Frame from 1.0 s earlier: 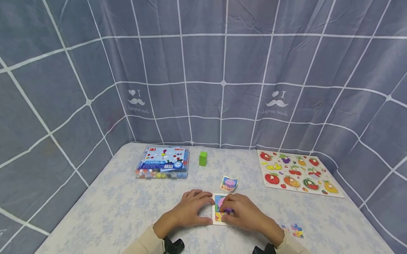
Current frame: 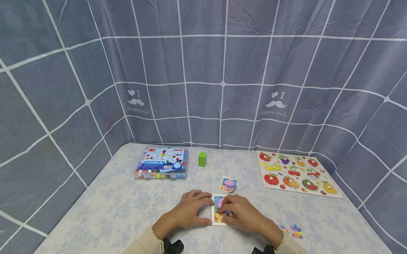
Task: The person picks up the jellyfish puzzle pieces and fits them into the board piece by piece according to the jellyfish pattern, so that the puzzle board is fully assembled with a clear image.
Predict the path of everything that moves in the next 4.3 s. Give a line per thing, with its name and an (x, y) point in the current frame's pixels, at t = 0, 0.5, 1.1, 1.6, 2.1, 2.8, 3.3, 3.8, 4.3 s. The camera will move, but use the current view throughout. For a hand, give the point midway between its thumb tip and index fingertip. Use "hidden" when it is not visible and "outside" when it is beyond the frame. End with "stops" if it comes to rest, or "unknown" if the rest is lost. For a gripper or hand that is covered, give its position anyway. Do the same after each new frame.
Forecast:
pink and yellow tentacle puzzle piece: (284, 229) (284, 229) (284, 229) (280, 230) (280, 229) (270, 222) (236, 214) (226, 218) (225, 218)
right hand: (217, 218) (233, 216) (280, 234) (281, 234) (281, 233) (269, 225) (238, 217) (228, 220) (224, 219)

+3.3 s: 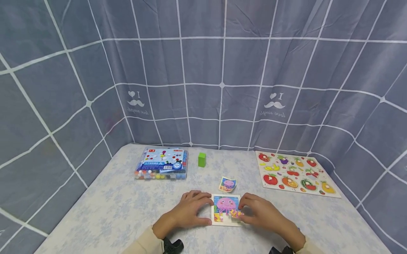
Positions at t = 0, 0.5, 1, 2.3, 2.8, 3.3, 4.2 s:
pink and yellow tentacle puzzle piece: (235, 214) (225, 217) stops
right hand: (238, 217) (228, 220) (224, 219) (223, 219) (223, 220) (230, 220) (295, 232)

